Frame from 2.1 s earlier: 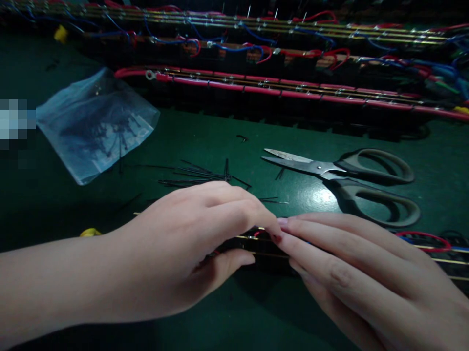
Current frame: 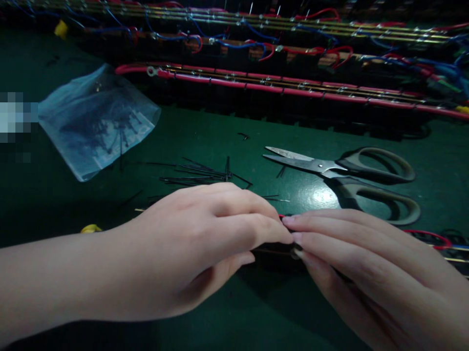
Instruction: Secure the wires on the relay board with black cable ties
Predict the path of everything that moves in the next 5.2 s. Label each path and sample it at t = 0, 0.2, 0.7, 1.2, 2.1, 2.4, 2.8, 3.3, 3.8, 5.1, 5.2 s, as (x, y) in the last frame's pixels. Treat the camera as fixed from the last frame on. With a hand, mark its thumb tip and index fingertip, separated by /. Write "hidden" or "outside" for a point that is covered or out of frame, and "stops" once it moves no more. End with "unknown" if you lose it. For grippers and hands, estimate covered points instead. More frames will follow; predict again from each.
long black relay board with wires: (453, 256) (449, 255) (444, 253) (439, 249) (447, 252) (448, 252) (448, 252) hidden outside outside hidden
left hand: (246, 243)/(294, 239) (245, 245)/(295, 237) (242, 256)/(293, 244) (248, 264)/(293, 248) (251, 264)/(293, 247) (250, 266)/(293, 248) (249, 262)/(291, 243) (253, 239)/(280, 216) (258, 227)/(259, 210) (245, 289)/(244, 252) (245, 290)/(244, 253)
right hand: (312, 251)/(287, 242) (307, 247)/(287, 237) (307, 251)/(285, 241) (302, 254)/(284, 244) (301, 253)/(280, 245) (308, 252)/(286, 245) (302, 259)/(279, 246) (296, 252)/(283, 248) (263, 246)/(265, 221) unknown

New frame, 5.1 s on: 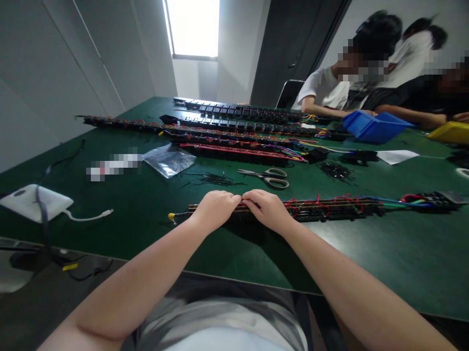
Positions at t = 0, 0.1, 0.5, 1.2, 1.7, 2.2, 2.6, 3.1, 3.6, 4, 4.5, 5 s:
long black relay board with wires: (308, 209) (309, 209) (312, 210) (318, 214) (313, 209) (310, 207) (307, 209) (308, 211) (309, 211) (317, 212) (328, 227) (330, 250)

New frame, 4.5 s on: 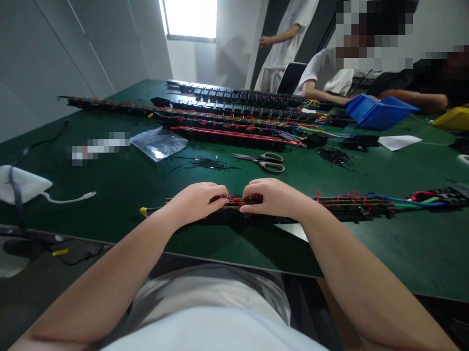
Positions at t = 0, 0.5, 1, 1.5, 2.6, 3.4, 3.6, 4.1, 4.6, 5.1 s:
long black relay board with wires: (322, 208) (323, 230) (322, 229) (326, 229) (333, 226) stops
black cable tie: hidden hidden hidden hidden (217, 163) (240, 178) (240, 180) (250, 186) (246, 185) (246, 189)
left hand: (228, 203)/(226, 197) (224, 200)/(219, 200) (225, 194)/(221, 193) (223, 196)/(219, 192) (216, 168)/(215, 162) (243, 185)/(238, 182) (244, 187)/(239, 184) (244, 204)/(239, 201) (240, 206)/(237, 202) (239, 205)/(238, 202)
right hand: (241, 207)/(242, 198) (231, 219)/(239, 210) (231, 218)/(237, 210) (232, 217)/(235, 209) (235, 193)/(236, 187) (240, 178)/(238, 176) (239, 179)/(238, 178) (246, 172)/(243, 170) (244, 175)/(241, 173) (243, 180)/(241, 178)

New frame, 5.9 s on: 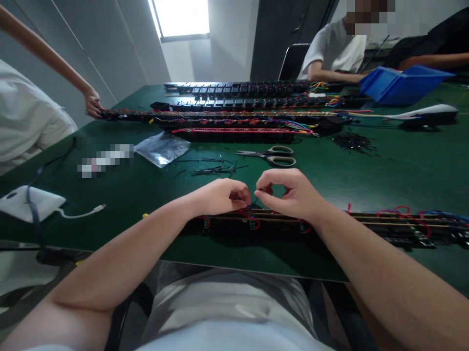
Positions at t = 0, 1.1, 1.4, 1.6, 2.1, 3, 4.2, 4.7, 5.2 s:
black cable tie: (256, 200) (253, 208) (252, 206) (250, 208) (253, 205) (251, 205) (248, 203) stops
right hand: (251, 193)/(258, 194) (249, 216)/(262, 214) (248, 217)/(256, 214) (248, 216)/(255, 214) (250, 215)/(258, 213) (247, 215)/(252, 211) (247, 208)/(253, 206) stops

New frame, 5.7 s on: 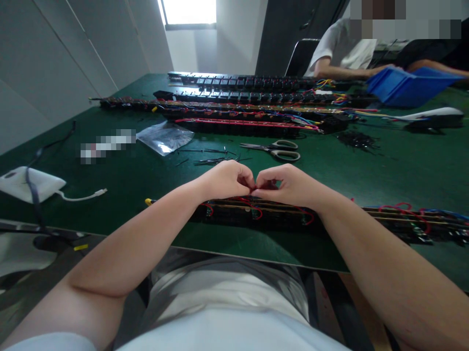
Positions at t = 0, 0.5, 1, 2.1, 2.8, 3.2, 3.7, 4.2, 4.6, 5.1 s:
black cable tie: (251, 192) (251, 192) (249, 191) (253, 191) (251, 191) (252, 190) (253, 190) (252, 187) (252, 184) (253, 177)
left hand: (258, 192)/(253, 189) (259, 190)/(256, 185) (259, 185)/(257, 180) (257, 196)/(252, 194) (254, 194)/(249, 191) (256, 193)/(252, 191) (255, 198)/(251, 195) (253, 197)/(247, 195) (259, 191)/(257, 187) (255, 181)/(251, 177)
right hand: (250, 193)/(259, 193) (249, 189)/(253, 186) (249, 191)/(251, 189) (251, 191)/(254, 189) (250, 192)/(252, 188) (250, 189)/(251, 187) (251, 185)/(250, 180) stops

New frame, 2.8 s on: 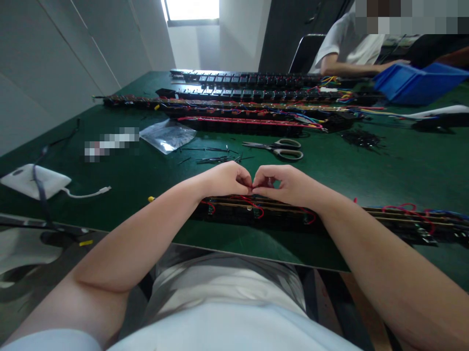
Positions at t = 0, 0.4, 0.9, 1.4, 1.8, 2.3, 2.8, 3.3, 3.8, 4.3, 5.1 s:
black cable tie: (252, 190) (253, 189) (254, 189) (254, 186) (254, 183) (255, 176) hidden hidden hidden hidden hidden
black cable tie: hidden hidden hidden hidden hidden hidden (232, 168) (234, 170) (248, 169) (259, 171) (261, 177)
left hand: (255, 193)/(250, 190) (257, 192)/(253, 190) (256, 197)/(253, 194) (255, 196)/(249, 194) (260, 190)/(258, 186) (256, 180)/(253, 176) (233, 173)/(229, 165) (241, 170)/(236, 162) (253, 155)/(248, 155) (261, 169)/(257, 169) (260, 183)/(253, 180)
right hand: (251, 191)/(254, 187) (251, 188)/(253, 186) (252, 184)/(252, 179) (252, 179)/(252, 174) (251, 179)/(253, 176) (253, 181)/(254, 176) (253, 189)/(253, 183) (252, 188)/(251, 182) (255, 169)/(253, 167) (251, 179)/(249, 178) (260, 167)/(253, 172)

